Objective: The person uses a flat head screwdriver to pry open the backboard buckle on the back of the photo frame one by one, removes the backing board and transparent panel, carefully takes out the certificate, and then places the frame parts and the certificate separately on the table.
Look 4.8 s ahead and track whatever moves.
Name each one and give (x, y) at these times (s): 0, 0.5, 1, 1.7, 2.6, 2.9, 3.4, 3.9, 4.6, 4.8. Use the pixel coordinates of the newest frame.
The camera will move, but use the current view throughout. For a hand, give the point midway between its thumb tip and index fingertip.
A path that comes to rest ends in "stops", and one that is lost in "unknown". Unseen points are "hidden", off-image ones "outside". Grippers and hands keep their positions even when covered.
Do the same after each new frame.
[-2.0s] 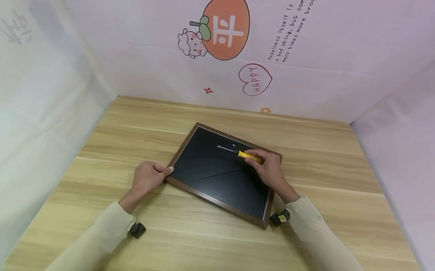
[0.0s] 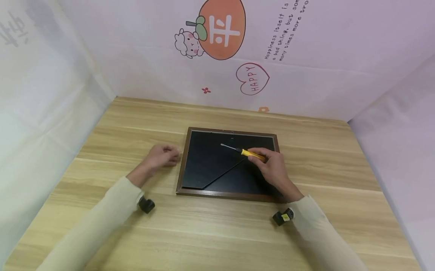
brown photo frame with black backing: (231, 163) (231, 163) (228, 166) (227, 169) stops
yellow-handled flat head screwdriver: (243, 152) (246, 153) (237, 153) (215, 158) (204, 159) stops
left hand: (182, 152) (195, 130) (192, 134) (187, 139) stops
right hand: (253, 155) (255, 155) (247, 155) (224, 159) (213, 158) stops

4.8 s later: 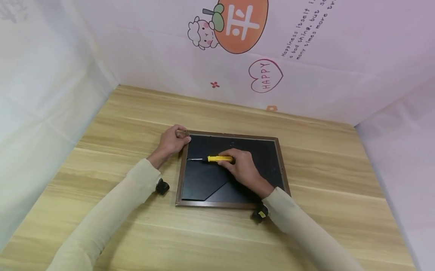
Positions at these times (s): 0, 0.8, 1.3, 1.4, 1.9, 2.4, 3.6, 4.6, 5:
yellow-handled flat head screwdriver: (210, 159) (208, 158) (209, 162) (209, 162) (204, 155) (206, 159) (206, 160) (192, 151) (202, 157)
right hand: (222, 159) (221, 158) (221, 164) (221, 163) (213, 152) (217, 159) (216, 160) (193, 151) (210, 155)

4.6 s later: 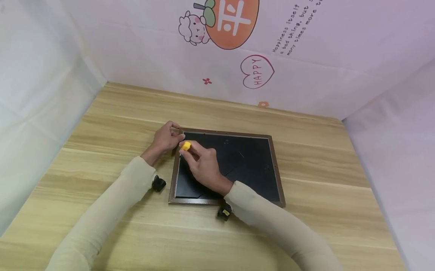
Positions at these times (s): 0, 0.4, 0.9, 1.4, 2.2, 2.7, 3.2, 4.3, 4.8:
yellow-handled flat head screwdriver: (186, 148) (196, 154) (191, 150) (186, 145) (179, 142) (194, 145) (209, 154) (218, 163) (220, 161)
left hand: (186, 131) (185, 132) (185, 132) (185, 132) (184, 133) (185, 132) (187, 133) (207, 132) (203, 134)
right hand: (186, 148) (203, 152) (193, 150) (184, 148) (180, 148) (194, 147) (218, 154) (229, 165) (232, 164)

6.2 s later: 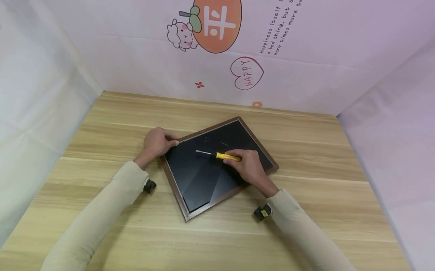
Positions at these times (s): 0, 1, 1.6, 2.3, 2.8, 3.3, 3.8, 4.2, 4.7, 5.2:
left hand: (182, 141) (179, 146) (178, 154) (180, 158) (197, 128) (213, 114) (219, 112) (215, 114) (206, 117) (195, 121)

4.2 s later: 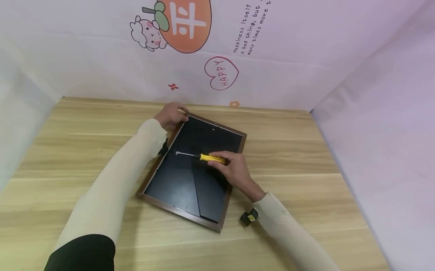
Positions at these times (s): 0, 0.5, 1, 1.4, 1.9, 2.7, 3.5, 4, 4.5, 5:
brown photo frame with black backing: (196, 166) (194, 169) (192, 173) (193, 175) stops
yellow-handled flat head screwdriver: (203, 157) (201, 158) (198, 159) (201, 158) (194, 178) (184, 193) (184, 194) stops
left hand: (192, 116) (182, 120) (170, 125) (164, 129) (161, 131) (158, 137) (159, 151) stops
right hand: (213, 160) (212, 160) (210, 162) (212, 161) (206, 178) (195, 191) (195, 192) (195, 192) (195, 192) (191, 193)

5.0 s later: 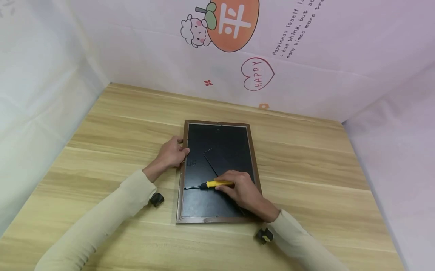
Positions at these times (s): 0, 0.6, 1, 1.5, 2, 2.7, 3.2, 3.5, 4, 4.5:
yellow-handled flat head screwdriver: (209, 184) (203, 182) (197, 183) (203, 186) (204, 186) (192, 184) (191, 183) (200, 185) (209, 173) (217, 159)
right hand: (219, 185) (212, 181) (200, 183) (211, 186) (212, 186) (192, 185) (190, 185) (205, 185) (220, 173) (227, 160)

